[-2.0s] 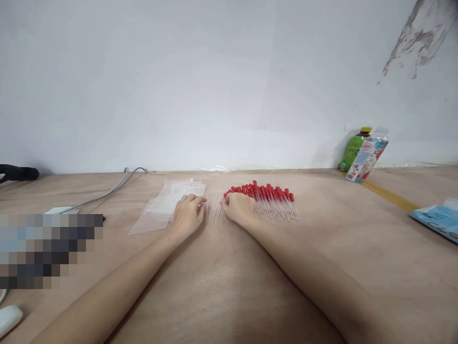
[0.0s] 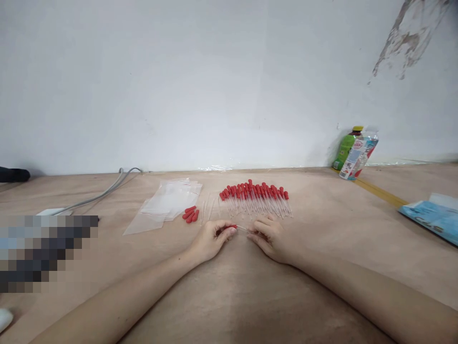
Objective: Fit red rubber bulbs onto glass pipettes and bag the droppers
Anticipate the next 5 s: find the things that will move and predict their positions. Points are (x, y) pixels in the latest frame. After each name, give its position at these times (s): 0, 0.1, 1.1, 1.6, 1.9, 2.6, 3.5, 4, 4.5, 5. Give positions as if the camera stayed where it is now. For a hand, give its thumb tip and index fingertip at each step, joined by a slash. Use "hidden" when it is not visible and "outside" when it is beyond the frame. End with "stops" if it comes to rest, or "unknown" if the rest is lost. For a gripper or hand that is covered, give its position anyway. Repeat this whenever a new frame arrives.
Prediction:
red rubber bulb: (233, 226) (232, 227) (233, 233) (230, 228) (230, 231) (238, 226) (269, 187) hidden hidden hidden
clear glass pipette: (246, 229) (246, 230) (247, 232) (245, 228) (245, 231) (252, 225) (273, 200) hidden hidden hidden
red rubber bulb: hidden hidden hidden hidden hidden hidden hidden hidden (193, 203) (230, 230)
clear glass pipette: hidden hidden hidden hidden hidden hidden hidden (217, 209) (228, 212) (251, 225)
left hand: (236, 229)/(237, 234) (236, 230)/(238, 234) (237, 236)/(240, 238) (235, 233)/(236, 220) (237, 236)/(238, 226) (234, 236)/(237, 224) (235, 237)/(242, 229) (194, 203)/(194, 203) (191, 201)/(189, 203) (232, 230)/(236, 230)
right hand: (251, 234)/(255, 239) (251, 234)/(253, 238) (251, 233)/(249, 237) (252, 229)/(251, 233) (250, 229)/(250, 235) (256, 223)/(257, 227) (264, 192)/(269, 199) (217, 205)/(224, 206) (228, 208)/(231, 210) (263, 226)/(256, 224)

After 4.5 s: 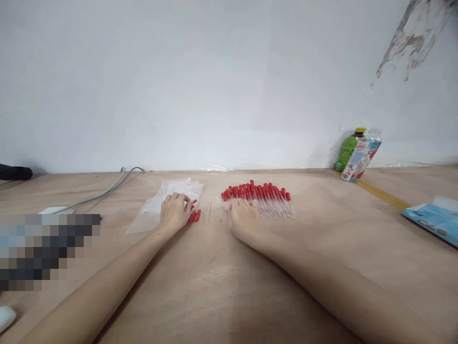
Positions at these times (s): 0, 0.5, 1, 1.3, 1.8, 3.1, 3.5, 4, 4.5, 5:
red rubber bulb: (194, 203) (232, 230) (234, 226) (235, 230) (234, 233) (282, 191) (280, 189) hidden hidden hidden
clear glass pipette: (229, 212) (253, 226) (249, 227) (249, 232) (248, 233) (289, 204) (287, 201) hidden hidden hidden
red rubber bulb: hidden hidden hidden hidden hidden hidden hidden hidden (193, 206) (213, 212)
clear glass pipette: hidden hidden hidden hidden hidden hidden hidden (210, 211) (210, 212) (227, 220)
left hand: (193, 201)/(191, 203) (234, 231)/(238, 231) (236, 228)/(238, 229) (237, 231)/(240, 233) (239, 235)/(240, 236) (237, 239)/(243, 231) (236, 236)/(242, 232) (196, 206)/(195, 205) (195, 204)/(191, 207) (215, 214)/(216, 211)
right hand: (230, 209)/(232, 210) (265, 227)/(257, 225) (257, 231)/(253, 231) (255, 233)/(250, 235) (253, 232)/(250, 235) (282, 194)/(286, 199) (279, 192)/(281, 197) (214, 209)/(219, 212) (213, 209)/(212, 208) (233, 223)/(232, 221)

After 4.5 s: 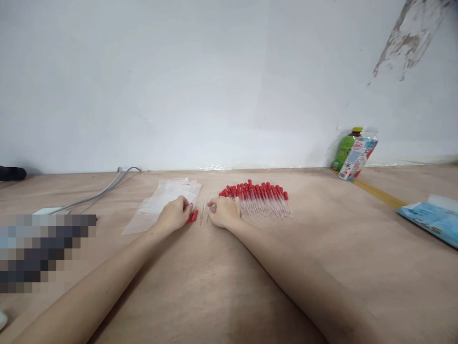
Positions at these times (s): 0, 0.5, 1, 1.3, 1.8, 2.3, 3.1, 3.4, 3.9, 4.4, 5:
red rubber bulb: (191, 206) (210, 212) (230, 227) (230, 226) (229, 226) (231, 233) (227, 229) (226, 232) (227, 234) (256, 196) (249, 184)
clear glass pipette: (208, 212) (224, 220) (252, 223) (244, 228) (244, 227) (244, 232) (243, 229) (242, 231) (242, 232) (259, 207) hidden
left hand: (192, 204)/(188, 208) (212, 214)/(213, 211) (231, 229)/(235, 228) (231, 229)/(235, 228) (231, 229)/(235, 228) (232, 234)/(236, 235) (232, 232)/(233, 230) (232, 234)/(235, 234) (233, 236)/(236, 236) (216, 220)/(210, 204) (220, 218)/(219, 205)
right hand: (211, 209)/(210, 208) (231, 223)/(229, 220) (261, 226)/(257, 227) (252, 230)/(251, 233) (252, 231)/(249, 233) (251, 230)/(247, 233) (252, 228)/(248, 230) (251, 229)/(248, 233) (245, 230)/(248, 239) (256, 202)/(256, 211) (248, 192)/(250, 194)

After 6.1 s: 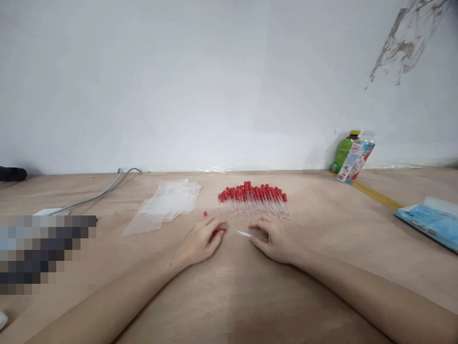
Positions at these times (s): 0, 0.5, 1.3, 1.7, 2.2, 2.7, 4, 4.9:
red rubber bulb: (220, 231) (227, 230) (231, 235) (230, 233) (227, 235) (227, 237) (233, 191) hidden
left hand: (219, 229)/(226, 225) (228, 231)/(232, 231) (233, 237)/(237, 240) (233, 236)/(236, 235) (233, 238)/(235, 236) (234, 241)/(235, 240) (206, 217)/(208, 217) (202, 211)/(204, 209)
right hand: (252, 237)/(249, 230) (252, 230)/(249, 232) (249, 234)/(245, 238) (248, 234)/(244, 235) (251, 234)/(248, 237) (246, 236)/(246, 242) (231, 194)/(236, 199) (238, 228)/(243, 232)

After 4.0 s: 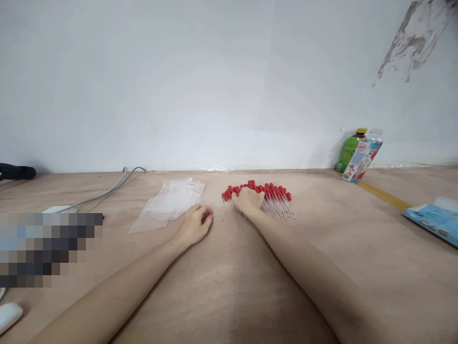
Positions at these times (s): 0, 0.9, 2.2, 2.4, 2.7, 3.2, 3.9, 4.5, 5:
red rubber bulb: (210, 216) (204, 207) (234, 229) (235, 231) (234, 234) (232, 235) (230, 230) (230, 235) (229, 223)
clear glass pipette: hidden (233, 224) (247, 229) (246, 232) (245, 231) (246, 234) (245, 229) (246, 233) (244, 225)
left hand: (211, 216)/(213, 215) (207, 210)/(208, 207) (236, 231)/(240, 231) (236, 233)/(240, 234) (236, 235)/(240, 237) (239, 237)/(240, 237) (235, 232)/(238, 232) (237, 238)/(240, 237) (230, 226)/(230, 215)
right hand: (236, 193)/(240, 198) (243, 226)/(247, 231) (253, 231)/(252, 235) (252, 232)/(250, 236) (250, 229)/(248, 233) (251, 232)/(249, 236) (252, 228)/(249, 232) (250, 232)/(250, 238) (249, 225)/(246, 228)

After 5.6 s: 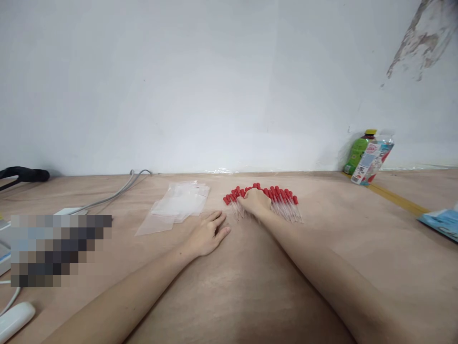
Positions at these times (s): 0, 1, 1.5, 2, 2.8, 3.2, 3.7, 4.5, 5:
clear zip bag: (172, 205) (173, 197) (170, 200) (265, 257) (262, 254) (261, 244) (258, 239) stops
glass dropper with red bulb: hidden (231, 206) (231, 206) (231, 206) (231, 206) (231, 206) (231, 206) (209, 215) (214, 217)
left hand: (229, 228)/(227, 214) (174, 209)/(169, 213) (168, 206)/(167, 208) unknown
right hand: (240, 197)/(246, 203) (270, 232)/(283, 243) (270, 232)/(282, 243) (276, 242)/(269, 233) (267, 261)/(252, 241) (270, 249)/(257, 228) (269, 258)/(255, 226) stops

